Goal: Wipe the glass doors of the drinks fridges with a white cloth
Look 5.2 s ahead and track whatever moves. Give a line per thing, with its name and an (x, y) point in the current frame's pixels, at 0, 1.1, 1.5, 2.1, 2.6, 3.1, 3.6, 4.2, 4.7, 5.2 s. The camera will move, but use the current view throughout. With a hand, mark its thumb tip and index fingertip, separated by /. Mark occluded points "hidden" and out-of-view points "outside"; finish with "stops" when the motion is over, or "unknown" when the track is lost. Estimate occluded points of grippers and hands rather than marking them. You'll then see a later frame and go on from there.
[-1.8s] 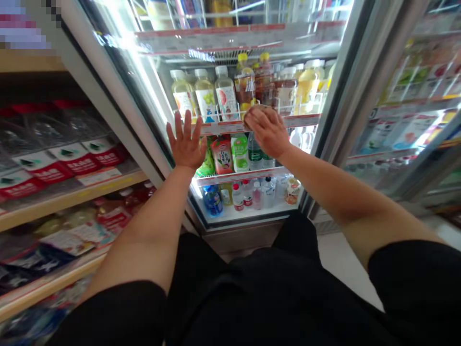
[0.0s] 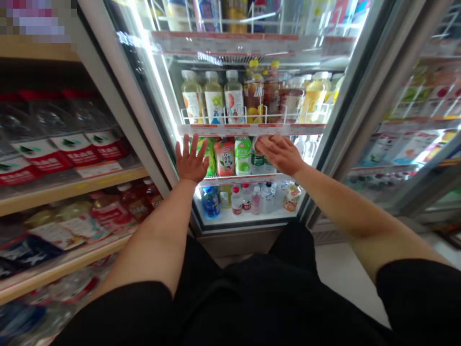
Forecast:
white patterned cloth: (263, 145) (293, 102) (239, 85) (212, 142) (166, 117) (159, 128) (187, 136) (209, 172) (244, 185) (236, 88)
left hand: (211, 156)/(206, 140) (210, 156)/(204, 140) (211, 153)/(206, 137) (231, 153)/(230, 143) (193, 98)/(193, 98) (186, 121)/(183, 112) (208, 150)/(204, 140) (220, 178)/(218, 166) (238, 191)/(245, 182) (246, 109)/(239, 85)
right hand: (267, 155)/(254, 145) (293, 115)/(287, 97) (240, 107)/(225, 84) (270, 115)/(266, 89) (263, 124)/(266, 97) (264, 126)/(266, 100) (261, 127)/(264, 104) stops

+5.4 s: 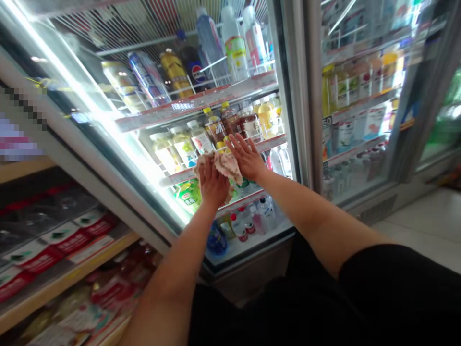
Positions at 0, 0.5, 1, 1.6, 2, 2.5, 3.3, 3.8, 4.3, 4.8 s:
white patterned cloth: (223, 166) (211, 182) (231, 175) (227, 149) (197, 149) (200, 212) (183, 211) (225, 196) (199, 145) (224, 166)
left hand: (228, 177)/(225, 163) (211, 187)/(208, 176) (233, 183)/(235, 176) (232, 164)/(238, 150) (200, 165)/(205, 150) (203, 212)/(204, 204) (193, 207)/(182, 196) (225, 203)/(227, 194) (206, 158)/(204, 143) (220, 172)/(226, 162)
right hand: (232, 159)/(224, 143) (255, 145)/(252, 127) (257, 148)/(254, 129) stops

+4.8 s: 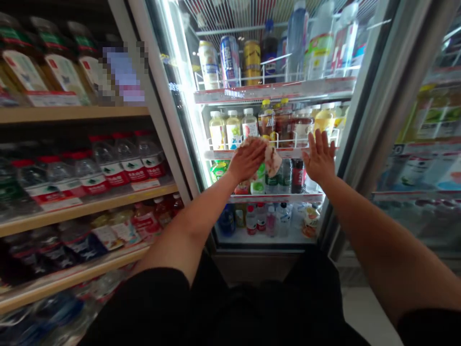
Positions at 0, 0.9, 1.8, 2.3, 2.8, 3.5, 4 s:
white patterned cloth: (264, 157) (265, 190) (270, 154) (267, 145) (299, 134) (313, 176) (300, 180)
left hand: (259, 162)/(267, 154) (259, 177)/(263, 175) (222, 176)/(218, 164) (222, 180)/(219, 168) stops
right hand: (303, 153)/(310, 133) (304, 151)/(310, 132) (264, 166)/(258, 161) (267, 151)/(265, 143) (299, 143)/(296, 130) (314, 179)/(310, 170) (303, 183)/(296, 174)

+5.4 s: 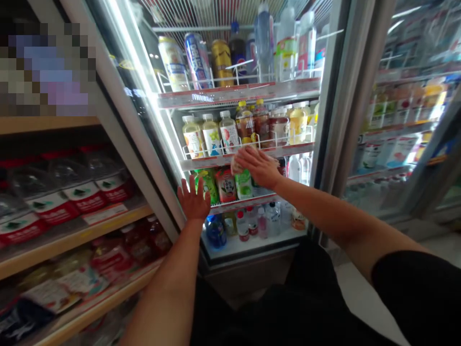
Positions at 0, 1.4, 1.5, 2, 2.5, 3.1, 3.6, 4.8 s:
white patterned cloth: (243, 160) (249, 162) (250, 175) (269, 172) (293, 152) (307, 149) (303, 173) (268, 119)
right hand: (250, 168)/(235, 158) (256, 170)/(242, 160) (256, 180)/(241, 175) (276, 177)/(261, 171) (295, 161)/(295, 145) (308, 158)/(312, 143) (306, 177)/(307, 164) (272, 127)/(266, 110)

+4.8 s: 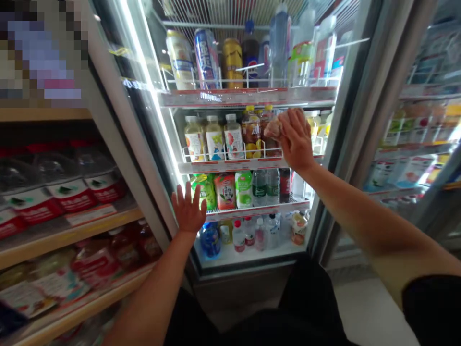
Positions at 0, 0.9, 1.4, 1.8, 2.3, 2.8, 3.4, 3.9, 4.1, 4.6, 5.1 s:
white patterned cloth: (278, 128) (232, 169) (248, 140) (234, 141) (273, 131) (263, 138) (237, 138) (216, 137) (253, 92) (268, 121) (291, 121)
right hand: (281, 137)/(276, 118) (241, 179)/(221, 174) (249, 152)/(236, 140) (234, 153)/(220, 142) (270, 142)/(257, 127) (259, 151)/(248, 135) (241, 150)/(224, 149) (222, 152)/(203, 148) (250, 110)/(238, 87) (268, 135)/(252, 121) (286, 136)/(273, 120)

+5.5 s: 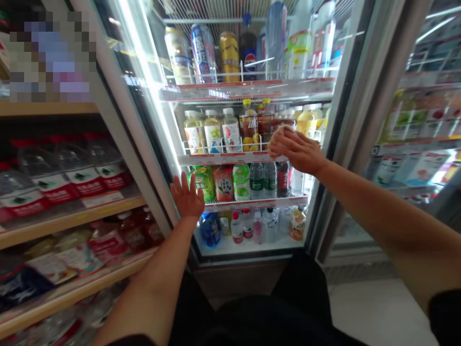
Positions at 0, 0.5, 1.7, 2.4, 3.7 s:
white patterned cloth: (282, 141) (254, 162) (248, 160) (249, 149) (233, 157)
left hand: (201, 188)/(193, 175) (204, 188)/(192, 173) (242, 173)/(257, 163) (241, 163)/(256, 156) (228, 173)/(240, 162)
right hand: (286, 153)/(270, 146) (257, 176)/(243, 165) (287, 151)/(285, 132) stops

